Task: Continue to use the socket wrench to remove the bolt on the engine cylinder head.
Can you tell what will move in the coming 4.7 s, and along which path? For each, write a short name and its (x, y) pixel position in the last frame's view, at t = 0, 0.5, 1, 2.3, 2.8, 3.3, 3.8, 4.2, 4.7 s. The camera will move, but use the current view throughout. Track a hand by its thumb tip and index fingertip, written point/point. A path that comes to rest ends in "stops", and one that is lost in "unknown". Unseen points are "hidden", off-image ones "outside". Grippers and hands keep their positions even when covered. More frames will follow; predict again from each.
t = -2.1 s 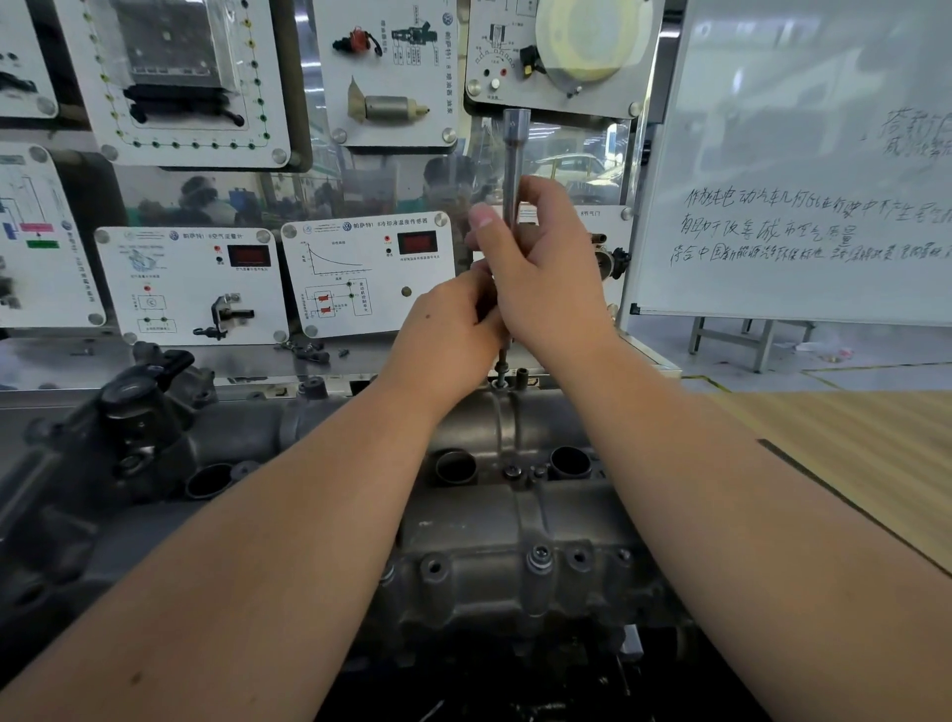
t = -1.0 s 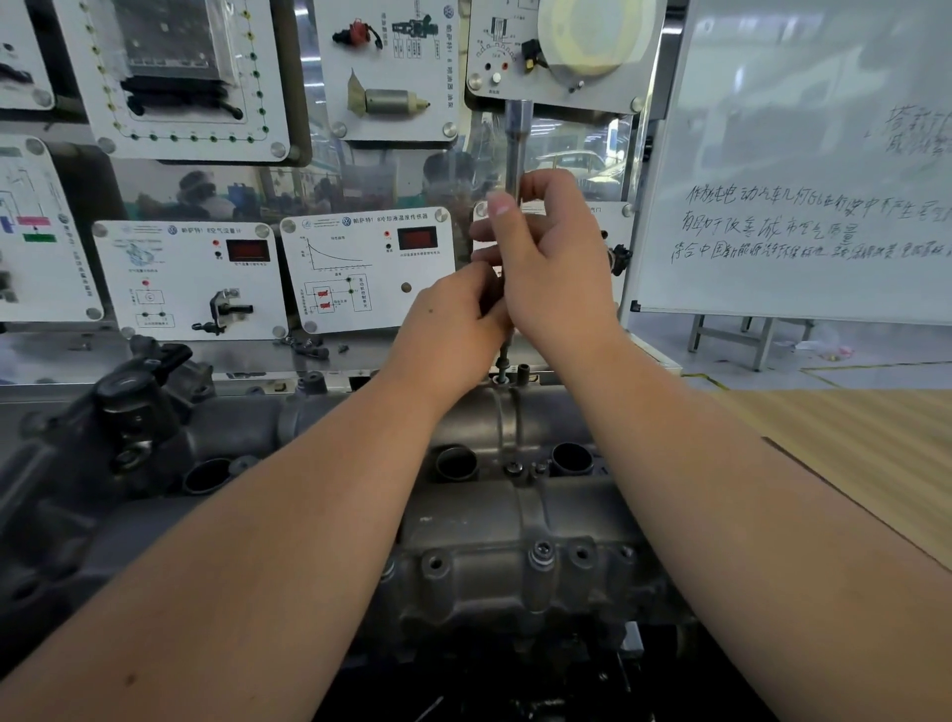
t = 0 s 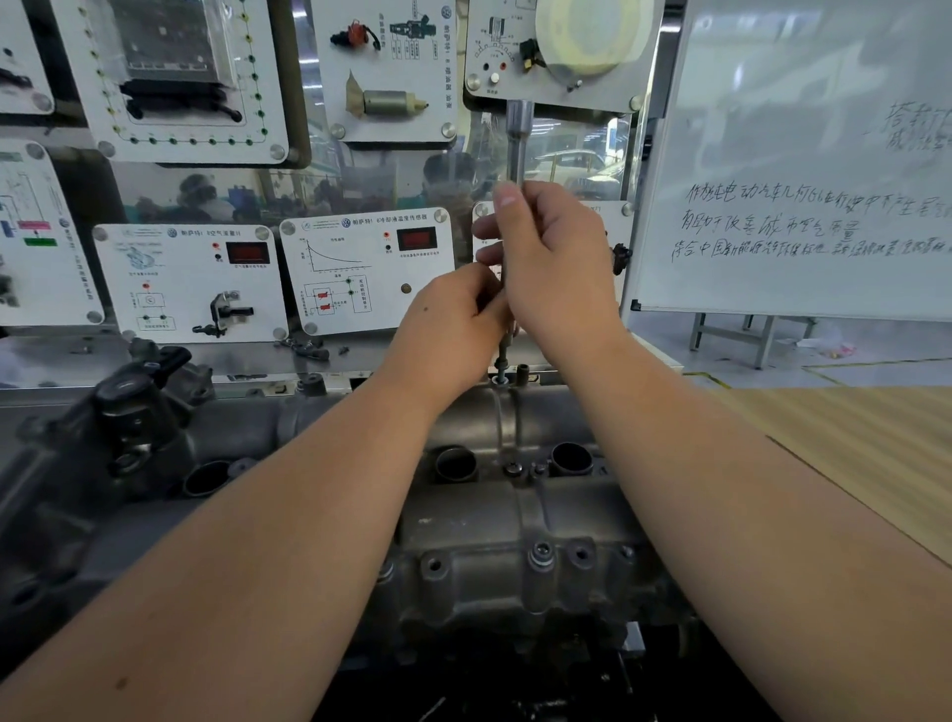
left hand: (506, 288)/(502, 315) (504, 293)/(511, 326) (505, 297)/(514, 330) (513, 293)/(503, 311) (514, 294)/(503, 308) (505, 291)/(501, 305) (510, 298)/(502, 309) (506, 295)/(503, 317) (504, 287)/(511, 310)
right hand: (498, 186)/(485, 208) (501, 184)/(489, 200) (511, 183)/(491, 202) (497, 187)/(500, 200) (494, 190)/(490, 197) (488, 195)/(493, 195) (491, 189)/(492, 183) (491, 187)/(492, 196) (487, 189)/(488, 244)

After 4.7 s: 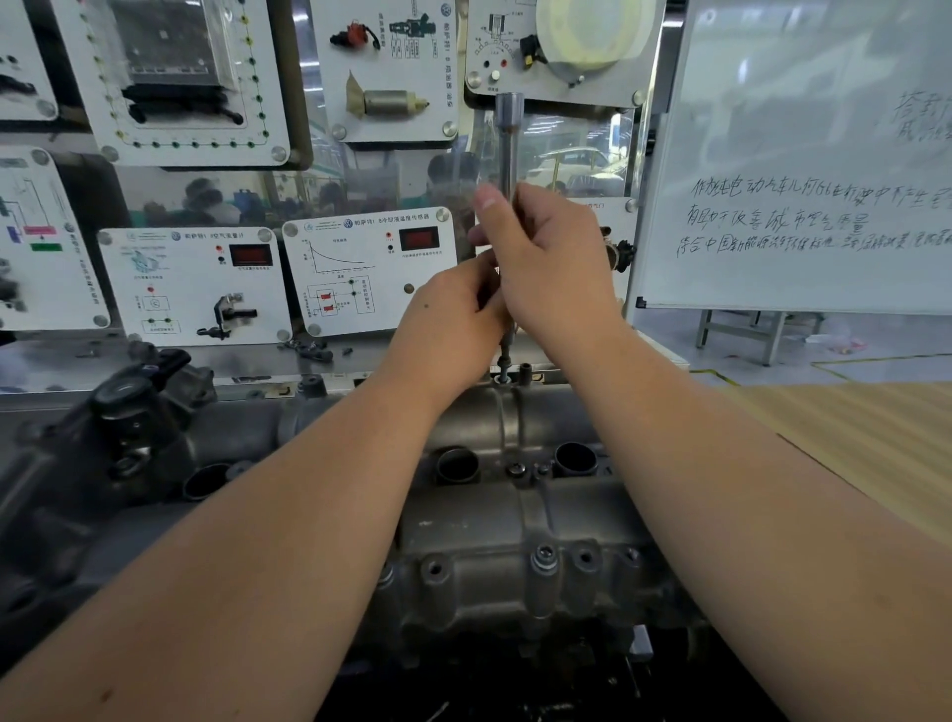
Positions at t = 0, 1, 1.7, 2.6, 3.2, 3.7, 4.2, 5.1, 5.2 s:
right hand: (486, 185)/(488, 242) (505, 186)/(501, 167) (486, 190)/(499, 185) (509, 183)/(490, 209) (501, 175)/(500, 183) (503, 178)/(490, 195) (513, 175)/(493, 201) (505, 185)/(496, 219) (512, 182)/(494, 225)

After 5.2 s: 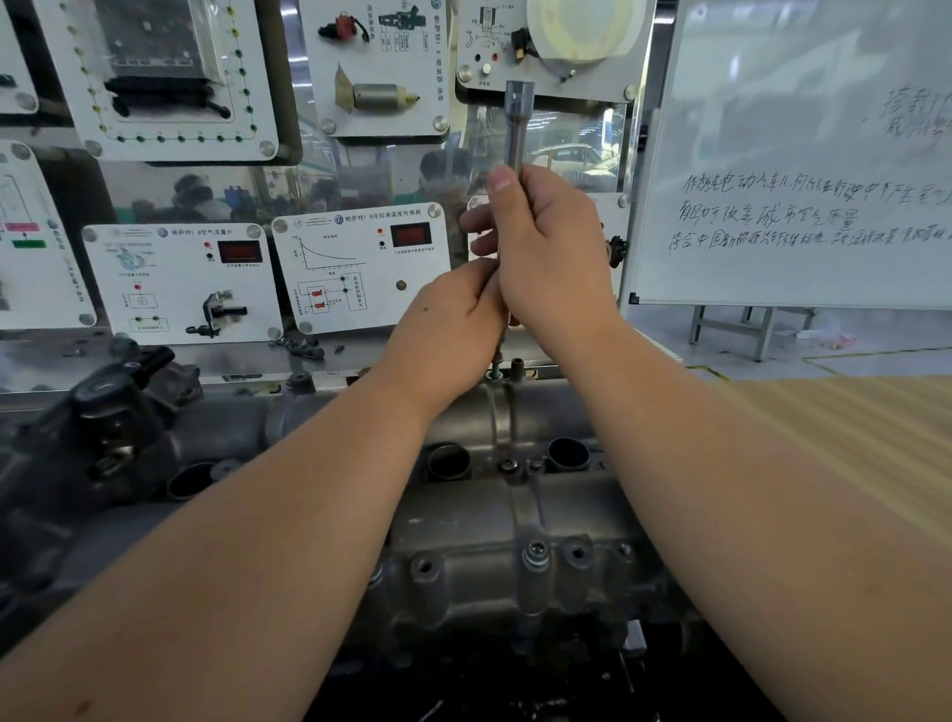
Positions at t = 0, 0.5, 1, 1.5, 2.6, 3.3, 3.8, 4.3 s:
left hand: (501, 275)/(509, 313) (503, 271)/(523, 292) (505, 276)/(526, 274) (502, 279)/(513, 280) (500, 281)/(511, 271) (499, 268)/(518, 286) (499, 264)/(513, 295) (499, 269)/(510, 297)
right hand: (501, 174)/(484, 218) (492, 177)/(477, 220) (492, 177)/(479, 215) (484, 177)/(485, 176) (488, 177)/(473, 209) (495, 177)/(473, 223) (493, 177)/(475, 200) (498, 172)/(474, 214)

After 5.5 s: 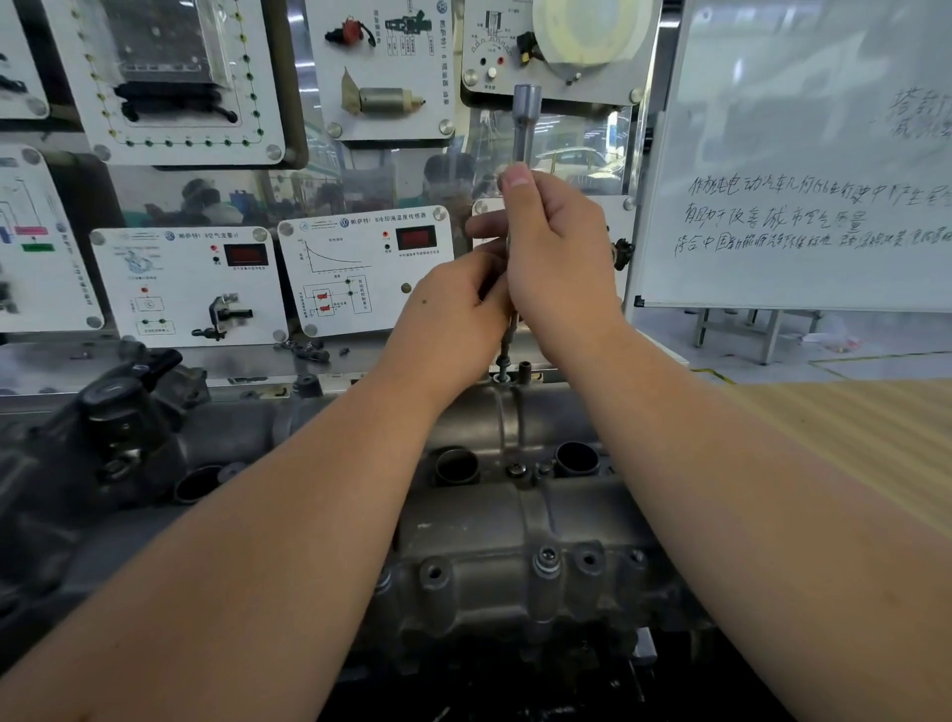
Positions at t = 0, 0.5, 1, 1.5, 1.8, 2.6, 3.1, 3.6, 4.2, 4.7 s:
left hand: (508, 269)/(520, 298) (506, 260)/(524, 291) (509, 264)/(524, 272) (509, 268)/(523, 267) (504, 268)/(508, 282) (508, 259)/(527, 274) (508, 274)/(513, 280) (508, 275)/(526, 280) (507, 278)/(514, 300) (512, 285)/(521, 293)
right hand: (507, 168)/(482, 202) (504, 179)/(486, 199) (503, 176)/(488, 196) (500, 176)/(491, 199) (502, 170)/(477, 210) (500, 179)/(483, 199) (504, 177)/(497, 197) (500, 181)/(486, 227) (493, 184)/(486, 210) (520, 173)/(486, 210)

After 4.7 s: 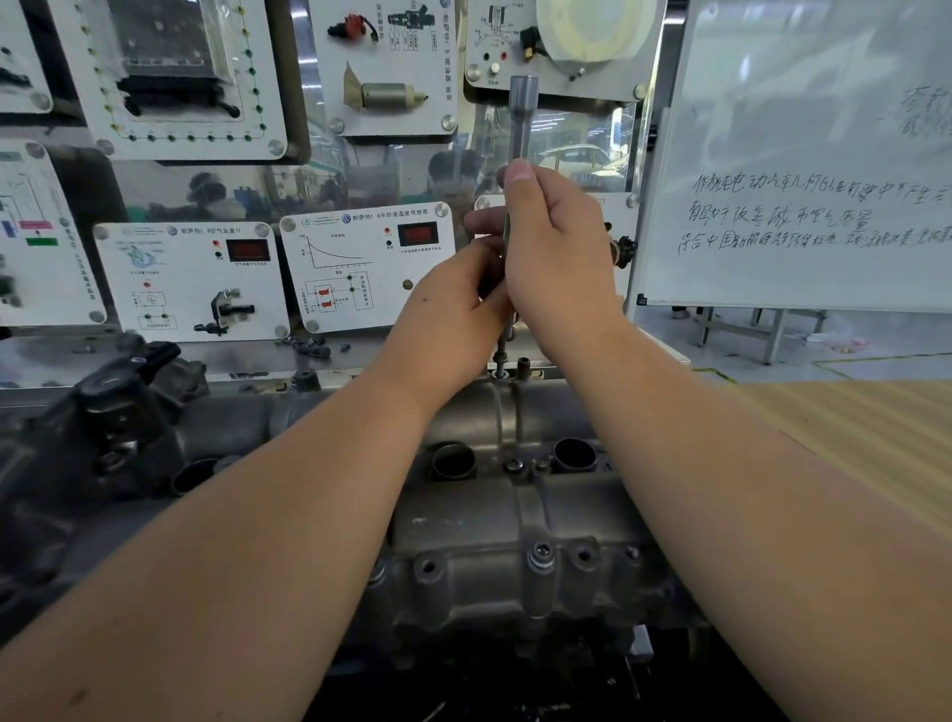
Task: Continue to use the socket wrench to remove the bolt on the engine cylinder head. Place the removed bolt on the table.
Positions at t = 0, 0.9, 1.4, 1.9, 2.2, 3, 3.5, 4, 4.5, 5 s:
long steel socket wrench: (512, 211) (430, 211) (446, 210) hidden hidden hidden hidden hidden hidden hidden
long dark bolt: (498, 363) (490, 362) (538, 234) hidden hidden hidden hidden hidden hidden hidden
left hand: (511, 280)/(519, 289) (450, 223)/(457, 267) (470, 234)/(463, 277) unknown
right hand: (519, 167)/(485, 204) (498, 362)/(509, 367) (556, 242)/(562, 246) unknown

